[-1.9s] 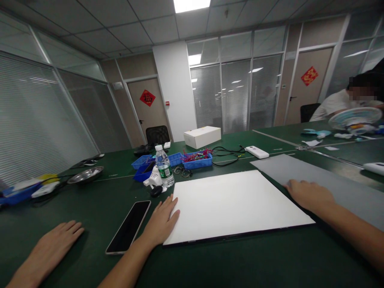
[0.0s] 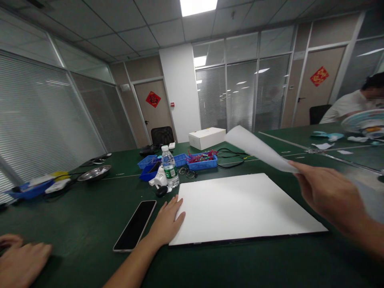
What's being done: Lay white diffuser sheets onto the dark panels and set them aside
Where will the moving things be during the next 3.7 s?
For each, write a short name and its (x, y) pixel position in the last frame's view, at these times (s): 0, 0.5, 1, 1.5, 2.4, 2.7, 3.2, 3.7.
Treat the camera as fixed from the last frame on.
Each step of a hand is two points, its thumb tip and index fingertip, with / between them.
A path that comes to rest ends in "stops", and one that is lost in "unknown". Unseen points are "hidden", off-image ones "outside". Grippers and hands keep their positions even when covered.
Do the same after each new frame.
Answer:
dark flat panel: (235, 209) (235, 209) (235, 209) (235, 209) (235, 206) (236, 205) (237, 219) (239, 204)
opaque white sheet: (235, 206) (235, 206) (235, 206) (235, 206) (235, 205) (236, 202) (237, 196) (239, 200)
translucent gray diffuser sheet: (297, 166) (250, 209) (240, 208) (235, 206) (236, 205) (236, 202) (237, 196) (239, 200)
left hand: (184, 213)/(183, 199) (183, 211)/(183, 200) (185, 213)/(183, 199) (180, 211)/(183, 199) (182, 209)/(182, 198) (172, 211)/(182, 197) (183, 212)/(185, 197) (182, 209)/(187, 198)
right hand: (296, 180)/(290, 164) (256, 236)/(238, 218) (255, 244)/(235, 224) (257, 243)/(238, 226) (257, 240)/(248, 235) (273, 240)/(256, 233) (280, 227)/(262, 221) (266, 223)/(260, 216)

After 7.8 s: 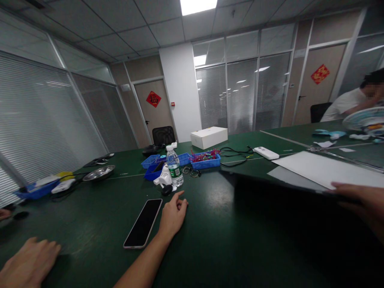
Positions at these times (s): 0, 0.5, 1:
dark flat panel: hidden (250, 221) (248, 213)
left hand: (186, 199)/(184, 192) (186, 200)/(190, 198) (195, 208)/(197, 201)

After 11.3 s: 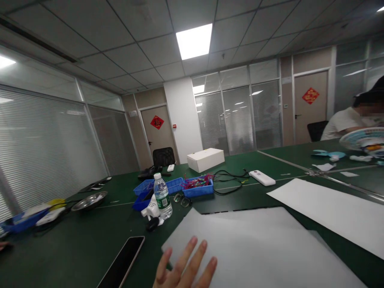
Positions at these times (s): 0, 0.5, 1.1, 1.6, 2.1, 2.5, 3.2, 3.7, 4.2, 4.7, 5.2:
dark flat panel: (246, 248) (246, 248) (246, 248) (246, 248) (246, 248) (248, 266) (241, 266) (240, 261) (236, 262) (238, 262) (247, 267)
opaque white sheet: (333, 213) (333, 213) (333, 213) (333, 213) (333, 213) (333, 213) (333, 213) (333, 213) outside hidden outside
translucent gray diffuser sheet: (249, 250) (242, 260) (247, 260) (247, 261) (251, 262) (246, 258) (240, 256) (240, 251) (236, 252) (233, 253) hidden
left hand: (204, 276)/(210, 265) outside/(188, 279) outside/(187, 280) outside outside/(176, 261) outside/(179, 262) (169, 283)/(172, 263) (172, 240)/(169, 260) (173, 233)/(169, 250) (179, 236)/(173, 251) (182, 243)/(177, 252)

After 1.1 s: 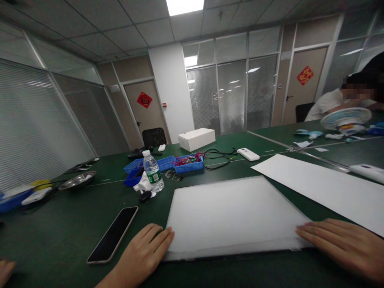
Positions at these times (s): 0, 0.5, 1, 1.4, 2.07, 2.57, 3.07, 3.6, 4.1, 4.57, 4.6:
dark flat panel: (228, 216) (228, 216) (228, 216) (228, 220) (222, 221) (222, 217) (219, 218) (220, 219) (227, 221) stops
opaque white sheet: (321, 186) (321, 186) (321, 186) (321, 186) (321, 186) (321, 186) (364, 225) hidden (236, 234) (241, 232) (241, 232)
translucent gray diffuser sheet: (228, 216) (228, 217) (231, 217) (227, 215) (222, 214) (223, 211) (220, 212) (217, 213) hidden hidden hidden
left hand: (162, 242)/(174, 235) (152, 263)/(176, 243) (168, 275)/(164, 222) (170, 263)/(167, 222) (158, 238)/(161, 224) (161, 207)/(159, 222) (162, 201)/(159, 214) (168, 203)/(163, 215) (171, 208)/(166, 215) (177, 211)/(172, 214) (177, 211)/(172, 214)
right hand: (328, 251)/(305, 239) (329, 252)/(304, 242) (318, 248)/(307, 209) (308, 241)/(296, 205) (288, 212)/(282, 201) (278, 187)/(280, 188) (280, 188)/(287, 187) (263, 190)/(263, 190) (212, 257)/(216, 256) (217, 259)/(214, 252) (217, 259)/(214, 252)

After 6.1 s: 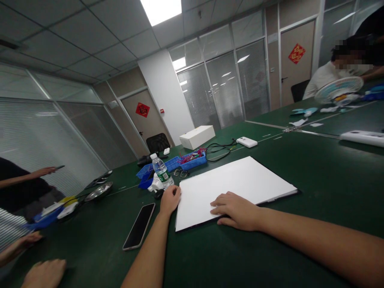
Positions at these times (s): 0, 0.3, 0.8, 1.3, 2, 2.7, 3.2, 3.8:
dark flat panel: (226, 191) (226, 191) (226, 191) (227, 191) (232, 176) (226, 169) (261, 162) (302, 153)
opaque white sheet: (226, 190) (227, 189) (224, 189) (227, 187) (230, 172) hidden hidden hidden
left hand: (179, 188)/(179, 192) (186, 186)/(185, 182) (186, 184)/(184, 180) (181, 182)/(182, 179) (191, 194)/(190, 188) (181, 191)/(179, 180) (178, 193)/(178, 184) (177, 193)/(177, 186)
right hand: (219, 224)/(212, 216) (220, 222)/(213, 215) (217, 224)/(209, 209) (222, 215)/(217, 212) (233, 186)/(226, 180) (233, 165)/(233, 161) unknown

